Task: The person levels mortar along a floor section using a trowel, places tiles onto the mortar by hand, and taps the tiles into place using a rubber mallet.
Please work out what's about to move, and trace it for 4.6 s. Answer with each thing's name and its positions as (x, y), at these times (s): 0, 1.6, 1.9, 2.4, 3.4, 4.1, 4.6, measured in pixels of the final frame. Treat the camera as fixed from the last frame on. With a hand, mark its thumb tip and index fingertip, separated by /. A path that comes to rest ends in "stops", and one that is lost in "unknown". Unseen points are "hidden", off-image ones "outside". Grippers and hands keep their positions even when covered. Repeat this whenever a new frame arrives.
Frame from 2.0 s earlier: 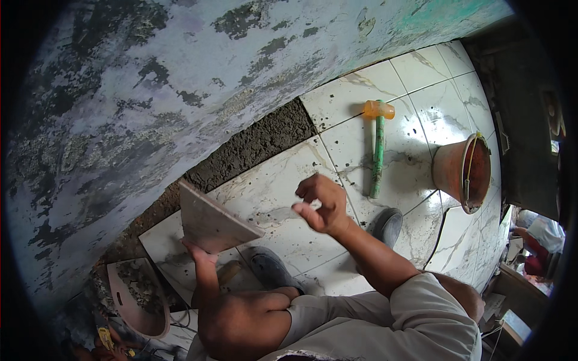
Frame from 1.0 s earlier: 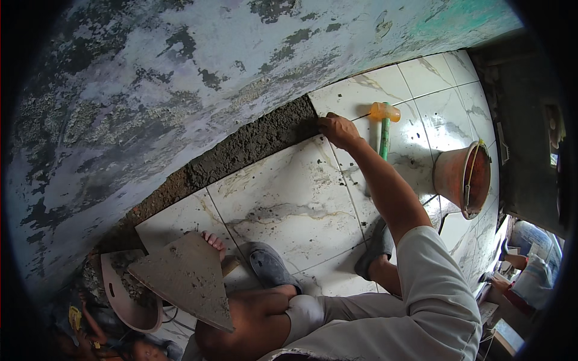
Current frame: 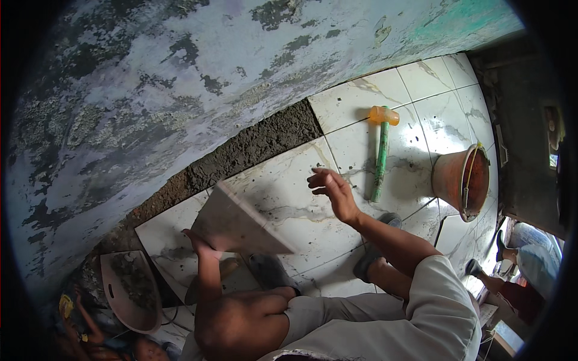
cut white marble-pattern tile: (235, 226) (250, 146) stops
orange rubber mallet with green handle: (383, 142) (383, 142) (383, 142) (373, 138) (307, 143) (285, 155) (253, 171)
left hand: (182, 230)/(202, 220) (203, 178)/(186, 177) (203, 178)/(186, 176) (237, 176)/(231, 151) (242, 169)/(238, 146) (243, 166)/(238, 143) (231, 186)/(213, 170)
right hand: (317, 187)/(307, 178) (309, 134)/(312, 125) (309, 134)/(312, 124) (363, 144)/(379, 140) (292, 175)/(303, 164) (284, 185)/(293, 175) (267, 193)/(275, 186)

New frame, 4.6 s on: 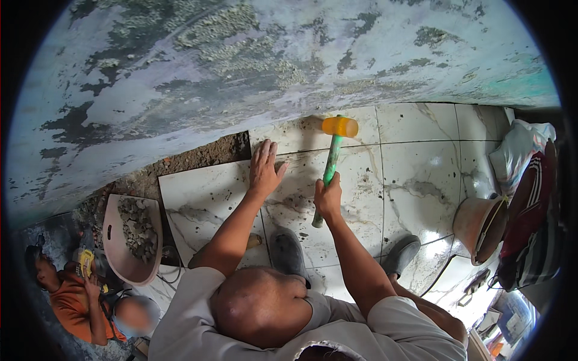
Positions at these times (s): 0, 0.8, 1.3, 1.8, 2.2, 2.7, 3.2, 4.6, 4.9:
orange rubber mallet with green handle: (333, 155) (330, 155) (321, 153) (315, 166) (293, 165) (300, 160) (282, 163) (299, 160) (302, 164)
left hand: (287, 164)/(275, 143) (277, 158)/(272, 143) (272, 154)/(271, 141) (253, 149)/(263, 139) (249, 149)/(265, 142) (248, 146)/(263, 140) (239, 148)/(252, 139) (269, 165)/(261, 154) (264, 158)/(262, 148)
right hand: (321, 181)/(329, 178) (313, 177)/(319, 176) (303, 177)/(307, 176) (285, 187)/(290, 185) (283, 192)/(289, 191) (283, 186)/(289, 185) (264, 190)/(269, 189) (309, 181)/(314, 171) (303, 190)/(313, 186)

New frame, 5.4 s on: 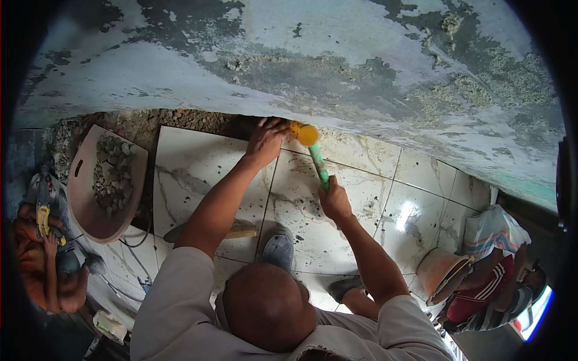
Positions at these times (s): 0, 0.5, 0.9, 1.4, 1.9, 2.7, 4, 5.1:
orange rubber mallet with green handle: (318, 160) (316, 160) (322, 158) (372, 180) (379, 179) (356, 154) (324, 152) (363, 182)
left hand: (279, 137)/(288, 130) (275, 136)/(286, 129) (277, 134)/(284, 126) (311, 149)/(307, 124) (308, 153)/(297, 123) (308, 148)/(301, 123) (281, 131)/(290, 118) (298, 145)/(287, 121)
right hand: (319, 187)/(328, 181) (316, 191)/(325, 190) (331, 187)/(338, 184) (387, 198)/(394, 190) (396, 184)/(402, 176) (378, 170)/(381, 161) (349, 165)/(353, 154) (378, 198)/(385, 190)

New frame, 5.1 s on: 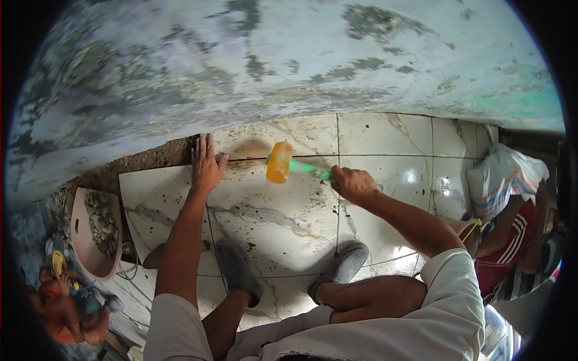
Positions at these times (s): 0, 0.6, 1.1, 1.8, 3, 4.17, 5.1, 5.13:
orange rubber mallet with green handle: (306, 169) (326, 140) (353, 153) (248, 146) (297, 144) (350, 209) (277, 159) (273, 159)
left hand: (228, 153)/(212, 134) (239, 146)/(203, 133) (240, 155)/(209, 132) (246, 171)/(213, 158) (241, 140)/(230, 127) (263, 166)/(242, 143) (265, 171)/(236, 156) (265, 171)/(237, 156)
right hand: (330, 182)/(335, 171) (350, 158)/(356, 147) (366, 177)/(371, 169) (276, 163)/(278, 147) (326, 156)/(316, 139) (366, 226)/(369, 211) (313, 169)/(311, 152) (309, 165)/(307, 149)

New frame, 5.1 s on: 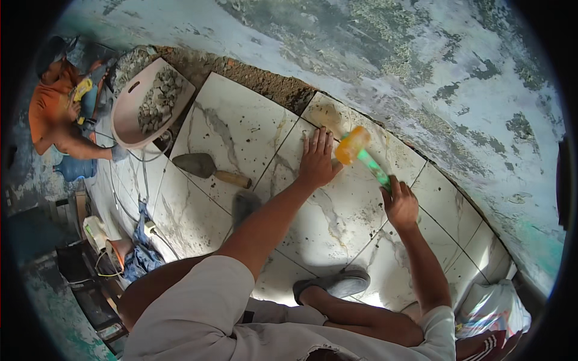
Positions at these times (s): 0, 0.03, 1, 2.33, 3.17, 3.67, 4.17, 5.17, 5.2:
orange rubber mallet with green handle: (368, 161) (364, 158) (377, 154) (377, 147) (345, 225) stops
left hand: (344, 163)/(331, 134) (344, 163)/(332, 134) (345, 165)/(331, 136) (346, 165)/(332, 136) (328, 120)/(318, 98) (329, 121)/(317, 98) (329, 122)/(315, 97) (323, 147)/(314, 122) (320, 145)/(310, 120)
right hand: (384, 189)/(393, 175) (384, 184)/(391, 171) (393, 174)/(401, 163) (392, 170)/(401, 165) (417, 175)/(422, 165) (422, 169)/(423, 161) (412, 185)/(424, 173) (391, 187)/(408, 172) (392, 186)/(409, 171)

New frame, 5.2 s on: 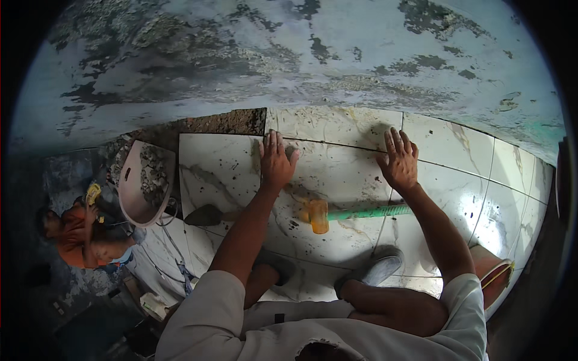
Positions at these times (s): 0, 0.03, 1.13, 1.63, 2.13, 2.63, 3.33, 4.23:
orange rubber mallet with green handle: (349, 215) (349, 215) (314, 129) (308, 124) (320, 124) (328, 128) (379, 149) (335, 129)
right hand: (378, 157)/(388, 133) (379, 155)/(388, 132) (347, 151)/(350, 134) (340, 141)/(340, 122) (355, 139)/(362, 126) (363, 145)/(371, 134) (404, 169)/(413, 159) (372, 146)/(381, 137)

